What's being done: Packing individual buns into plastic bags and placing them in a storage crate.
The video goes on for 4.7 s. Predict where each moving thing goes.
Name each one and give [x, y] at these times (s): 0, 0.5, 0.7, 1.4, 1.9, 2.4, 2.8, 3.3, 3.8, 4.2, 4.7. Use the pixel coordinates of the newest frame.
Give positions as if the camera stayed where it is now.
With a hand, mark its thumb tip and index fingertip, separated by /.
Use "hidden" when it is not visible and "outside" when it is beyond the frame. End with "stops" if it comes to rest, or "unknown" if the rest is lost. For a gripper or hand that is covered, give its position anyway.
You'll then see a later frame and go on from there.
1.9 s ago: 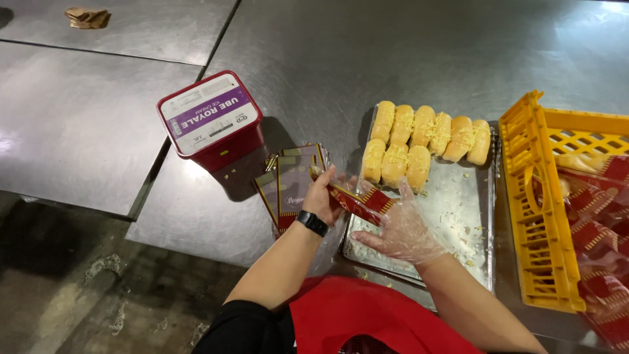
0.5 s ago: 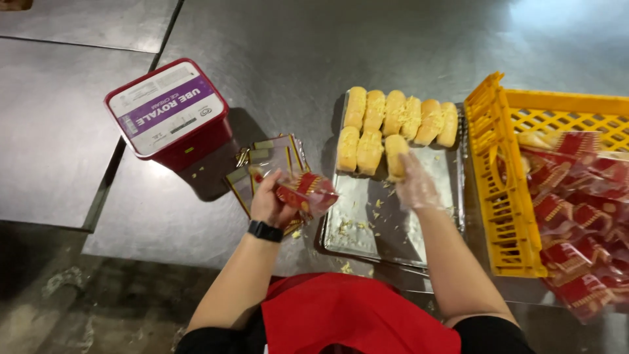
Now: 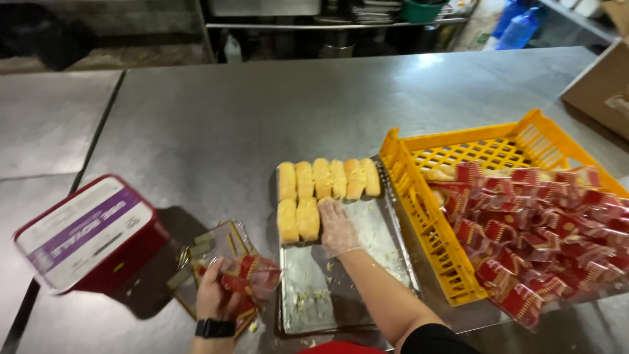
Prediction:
cheese-topped bun: [327, 209] [325, 214] [328, 210] [267, 271] [286, 261] [301, 243] [321, 245] [436, 210] hidden hidden hidden
clear and red plastic bag: [248, 275] [237, 265] [236, 242] [267, 252] [279, 258] [303, 237] [321, 245] [441, 196] [477, 169] hidden hidden
clear and red plastic bag: [220, 248] [220, 248] [220, 248] [220, 248] [220, 248] [220, 248] [220, 248] [220, 248] [220, 248] [223, 264] [211, 274]
left hand: [220, 264]/[227, 260] [208, 252]/[219, 247] [206, 237]/[214, 234] [244, 238]/[263, 231] [266, 237]/[282, 237] [295, 231]/[307, 232] [298, 226]/[331, 232] [250, 285]/[244, 269] [215, 318]/[215, 300] [203, 301]/[207, 296] [229, 307]/[211, 299]
right hand: [328, 225]/[324, 201] [329, 232]/[323, 213] [339, 211]/[335, 207] [277, 279]/[291, 265] [285, 298]/[282, 282] [307, 275]/[301, 253] [317, 271]/[319, 260] [449, 160]/[448, 150] [474, 181]/[475, 173] [432, 202]/[435, 189] [259, 305]/[247, 287]

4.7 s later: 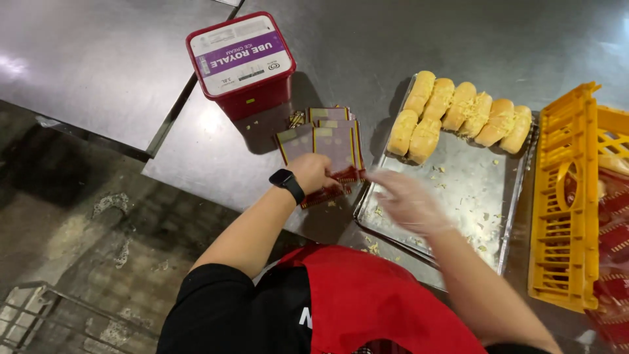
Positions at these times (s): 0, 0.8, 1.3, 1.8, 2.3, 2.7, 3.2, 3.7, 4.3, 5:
clear and red plastic bag: [336, 152] [326, 145] [355, 146] [349, 154] [347, 151] [350, 155] [345, 156] [349, 161] [352, 174] [356, 160]
left hand: [339, 187]/[326, 173] [343, 158]/[337, 155] [352, 148]/[332, 125] [323, 126]/[328, 134] [303, 120]/[315, 113] [327, 132]/[331, 126] [324, 130]/[326, 121] [326, 136]/[319, 124] [326, 146]/[327, 153] [312, 140]/[329, 133]
right hand: [375, 195]/[370, 175] [352, 179]/[343, 165] [356, 186]/[355, 159] [350, 196]/[352, 166] [364, 190]/[355, 169] [357, 192]/[353, 168] [359, 191]/[354, 169] [357, 194]/[350, 171] [375, 204]/[364, 183] [386, 178]/[377, 158]

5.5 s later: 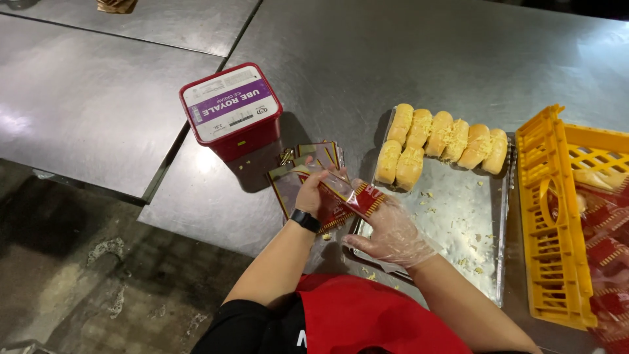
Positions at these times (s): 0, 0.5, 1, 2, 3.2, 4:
cheese-topped bun: [409, 167] [409, 167] [409, 167] [418, 166] [407, 205] [387, 190]
clear and red plastic bag: [346, 191] [350, 191] [342, 186] [309, 182] [341, 181] [387, 191]
left hand: [325, 174]/[313, 157] [328, 175]/[331, 166] [320, 172]/[329, 169] [282, 169]/[286, 160] [311, 164]/[313, 151] [356, 167]/[377, 167]
right hand: [345, 240]/[345, 191] [348, 236]/[349, 195] [385, 193]/[390, 173] [405, 185]/[415, 162] [434, 230]/[433, 208] [408, 214]/[420, 212]

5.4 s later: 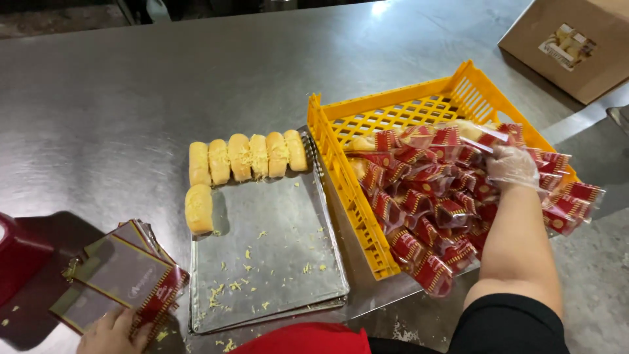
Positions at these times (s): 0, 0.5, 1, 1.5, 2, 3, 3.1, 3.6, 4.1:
cheese-topped bun: [477, 135] [437, 130] hidden hidden hidden hidden hidden hidden hidden
cheese-topped bun: [200, 208] [200, 208] [200, 208] [200, 208] [200, 208] [200, 208] [196, 213] [243, 218] [236, 217]
clear and red plastic bag: [486, 141] [462, 138] hidden hidden hidden hidden hidden hidden hidden
clear and red plastic bag: [133, 274] [132, 273] [130, 270] [91, 303] [150, 289] [136, 271] [132, 274] [115, 282] [131, 278]
left hand: [146, 327]/[134, 309] [148, 313]/[144, 310] [147, 304]/[139, 303] [156, 329]/[150, 328] [117, 272]/[122, 264] [85, 276]/[79, 268] [78, 277]/[77, 270] [52, 284]/[71, 271] [67, 276]/[85, 265]
right hand: [489, 153]/[488, 149] [465, 152]/[463, 143] [204, 310]/[183, 302] [168, 333]/[143, 304] [177, 325]/[154, 309] [164, 263]/[163, 244] [169, 239]/[175, 207] [227, 235]/[226, 209] [225, 243]/[217, 220]

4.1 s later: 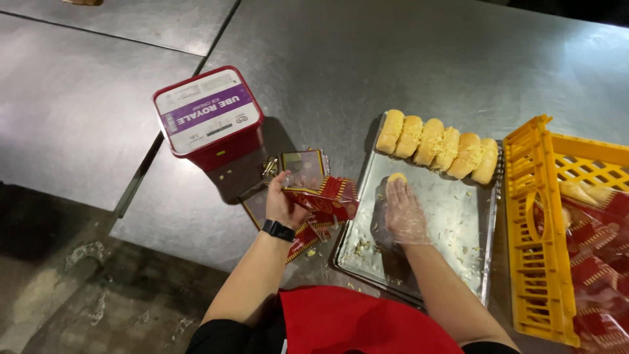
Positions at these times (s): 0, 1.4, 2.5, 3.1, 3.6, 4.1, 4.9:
cheese-topped bun: [397, 188] [383, 224] [473, 206] hidden hidden hidden hidden
clear and red plastic bag: [323, 197] [335, 208] [571, 220] outside outside outside hidden
clear and red plastic bag: [273, 222] [273, 222] hidden hidden [261, 208] [283, 216] [287, 206]
left hand: [282, 173]/[294, 170] [300, 173]/[302, 163] [343, 235]/[346, 222] unknown
right hand: [388, 206]/[392, 183] [388, 247]/[392, 224] [573, 213]/[561, 193] outside outside outside/[620, 214] [339, 243]/[331, 229]

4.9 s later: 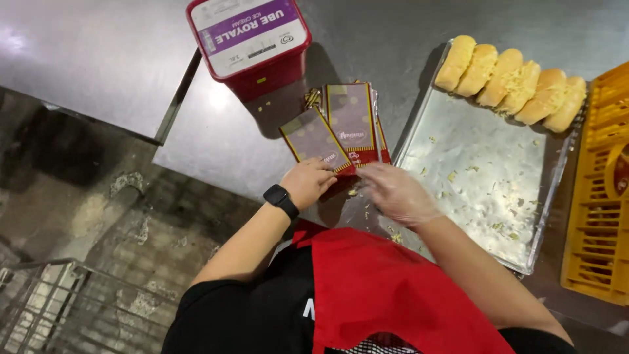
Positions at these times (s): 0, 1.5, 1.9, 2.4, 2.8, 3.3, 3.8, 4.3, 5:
clear and red plastic bag: [316, 145] [318, 136] [336, 120] [379, 145] [393, 137] [394, 150] [389, 148] [390, 152] [400, 143]
left hand: [334, 181]/[331, 178] [338, 142]/[334, 141] [389, 179]/[389, 174] [343, 103]/[337, 101] [335, 94]/[349, 110] [374, 111]/[381, 104] [367, 116]/[372, 121] [361, 118]/[349, 104] [362, 115]/[355, 110]
right hand: [369, 187]/[362, 172] [347, 175]/[340, 163] [355, 181]/[351, 152] [383, 191]/[381, 162] [417, 185]/[415, 176] [401, 198]/[403, 173] [402, 190]/[416, 153] [400, 189]/[402, 159] [423, 192]/[433, 157]

